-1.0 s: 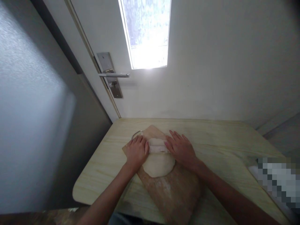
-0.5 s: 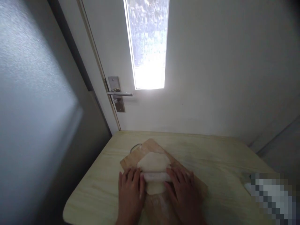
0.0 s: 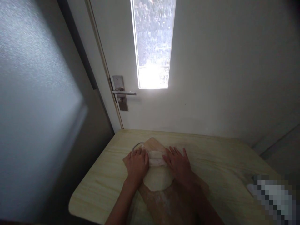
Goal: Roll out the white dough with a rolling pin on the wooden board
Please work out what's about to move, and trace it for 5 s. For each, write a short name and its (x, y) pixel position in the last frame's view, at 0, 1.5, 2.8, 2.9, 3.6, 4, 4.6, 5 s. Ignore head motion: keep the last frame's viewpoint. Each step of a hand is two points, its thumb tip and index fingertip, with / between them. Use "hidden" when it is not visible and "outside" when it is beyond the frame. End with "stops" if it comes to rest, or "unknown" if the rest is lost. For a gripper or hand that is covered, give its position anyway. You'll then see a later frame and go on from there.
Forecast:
wooden rolling pin: (157, 161) (159, 169) (159, 177) (159, 179) (157, 197) (158, 201) (162, 174) (161, 172)
left hand: (146, 154)/(147, 152) (144, 157)/(144, 149) (145, 169)/(148, 157) (144, 172)/(148, 159) (138, 203)/(144, 181) (129, 206)/(141, 190) (147, 174)/(145, 161) (147, 164)/(144, 155)
right hand: (165, 156)/(165, 150) (170, 160)/(169, 153) (172, 178)/(169, 165) (172, 181)/(169, 168) (175, 216)/(170, 192) (180, 209)/(173, 198) (174, 168)/(171, 161) (174, 159)/(172, 154)

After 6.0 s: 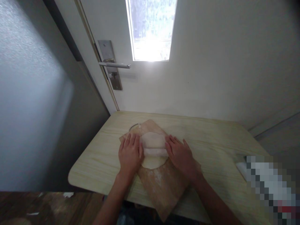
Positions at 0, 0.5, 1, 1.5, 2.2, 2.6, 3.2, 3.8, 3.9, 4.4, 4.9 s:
wooden rolling pin: (155, 152) (158, 146) (156, 168) (151, 143) (152, 141) (152, 157) (159, 145) (155, 152) (157, 146) (153, 163) (159, 146)
left hand: (141, 145)/(140, 138) (151, 133)/(147, 126) (142, 166)/(142, 154) (142, 127)/(140, 125) (146, 135)/(143, 133) (148, 157)/(144, 148) (156, 130)/(153, 130) (150, 147)/(148, 139) (153, 133)/(150, 132) (148, 168)/(147, 154) (157, 135)/(154, 133)
right hand: (167, 145)/(166, 138) (165, 138)/(167, 131) (161, 179)/(161, 161) (155, 135)/(157, 127) (153, 135)/(152, 129) (156, 150)/(153, 142) (161, 134)/(163, 132) (157, 148)/(158, 138) (158, 135)/(160, 129) (156, 171)/(154, 155) (159, 137)/(160, 132)

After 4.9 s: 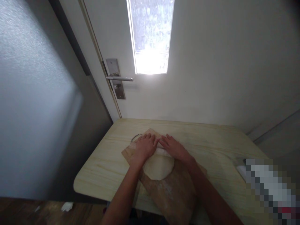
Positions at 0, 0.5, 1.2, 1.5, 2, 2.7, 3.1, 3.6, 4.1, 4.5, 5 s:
wooden rolling pin: (161, 151) (156, 170) (155, 172) (155, 166) (155, 171) (154, 162) (155, 155) (154, 159) (158, 152) (156, 149) (155, 149)
left hand: (158, 140)/(155, 139) (152, 172)/(152, 160) (150, 174)/(149, 164) (149, 158)/(146, 147) (148, 171)/(145, 156) (145, 155)/(144, 147) (147, 143)/(146, 138) (145, 149)/(144, 142) (144, 135)/(144, 129) (141, 167)/(141, 152) (145, 170)/(145, 154)
right hand: (160, 143)/(161, 138) (162, 176)/(158, 160) (164, 179)/(160, 165) (162, 166)/(158, 155) (163, 173)/(160, 161) (159, 165)/(157, 155) (158, 156)/(158, 146) (158, 161)/(157, 151) (158, 157)/(157, 143) stops

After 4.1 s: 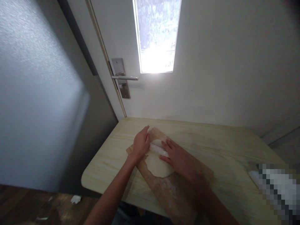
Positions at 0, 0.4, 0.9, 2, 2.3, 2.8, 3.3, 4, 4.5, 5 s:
wooden rolling pin: (163, 152) (161, 149) (160, 150) (160, 149) (159, 148) (161, 148) (160, 148) (160, 148) (163, 145) (173, 149)
flat white dough: (160, 159) (160, 159) (160, 159) (160, 159) (161, 159) (161, 159) (161, 159) (160, 160) (160, 159) (165, 163)
left hand: (148, 135)/(149, 129) (145, 166)/(145, 151) (149, 169)/(149, 153) (144, 151)/(141, 144) (148, 158)/(147, 150) (154, 159)/(151, 153) (153, 151)/(151, 159) (141, 144)/(144, 154) (147, 152)/(151, 151) (163, 151)/(163, 153)
right hand: (162, 157)/(162, 143) (162, 157)/(162, 143) (162, 157)/(162, 144) (162, 155)/(162, 145) (162, 156)/(162, 145) (164, 155)/(162, 146) (165, 155)/(162, 146) (164, 154)/(162, 146) (168, 151)/(164, 144) (163, 159)/(166, 159)

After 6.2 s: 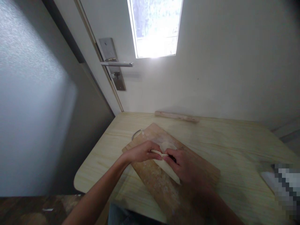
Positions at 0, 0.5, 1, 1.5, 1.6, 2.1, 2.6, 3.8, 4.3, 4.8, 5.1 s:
wooden rolling pin: (176, 117) (176, 117) (176, 117) (176, 117) (176, 117) (176, 117) (176, 117) (176, 117) (174, 118) (169, 154) (166, 152)
flat white dough: (168, 164) (169, 166) (168, 166) (168, 168) (166, 170) (166, 164) (170, 165) (168, 163) stops
left hand: (164, 160)/(163, 161) (166, 159)/(161, 162) (151, 174)/(158, 164) (153, 171)/(155, 169) (150, 174)/(155, 158) (145, 156)/(144, 146) (167, 166)/(159, 147) (171, 165)/(164, 145) (165, 166)/(163, 148) (157, 147)/(154, 135) (159, 143)/(155, 132)
right hand: (164, 157)/(166, 164) (166, 156)/(166, 162) (168, 147)/(168, 143) (162, 149)/(165, 141) (162, 148)/(164, 144) (185, 159)/(188, 164) (167, 159)/(162, 143) (179, 126)/(176, 119) (183, 124)/(183, 123) (178, 158)/(177, 153) (173, 154)/(171, 141)

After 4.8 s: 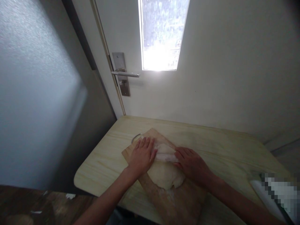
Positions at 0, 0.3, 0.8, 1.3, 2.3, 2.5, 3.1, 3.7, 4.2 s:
wooden rolling pin: (166, 157) (164, 155) (161, 145) (164, 148) (163, 158) (164, 151) (162, 151) (160, 142) (157, 149)
left hand: (156, 150)/(153, 139) (157, 147)/(154, 136) (155, 127)/(152, 129) (155, 140)/(153, 139) (154, 159)/(148, 145) (154, 147)/(149, 136) (153, 150)/(148, 141) (153, 130)/(150, 128) (146, 143)/(145, 137)
right hand: (174, 162)/(174, 157) (170, 158)/(169, 145) (168, 135)/(169, 131) (173, 141)/(172, 139) (176, 170)/(176, 155) (173, 153)/(174, 143) (172, 157)/(173, 148) (168, 134)/(170, 134) (166, 145)/(167, 139)

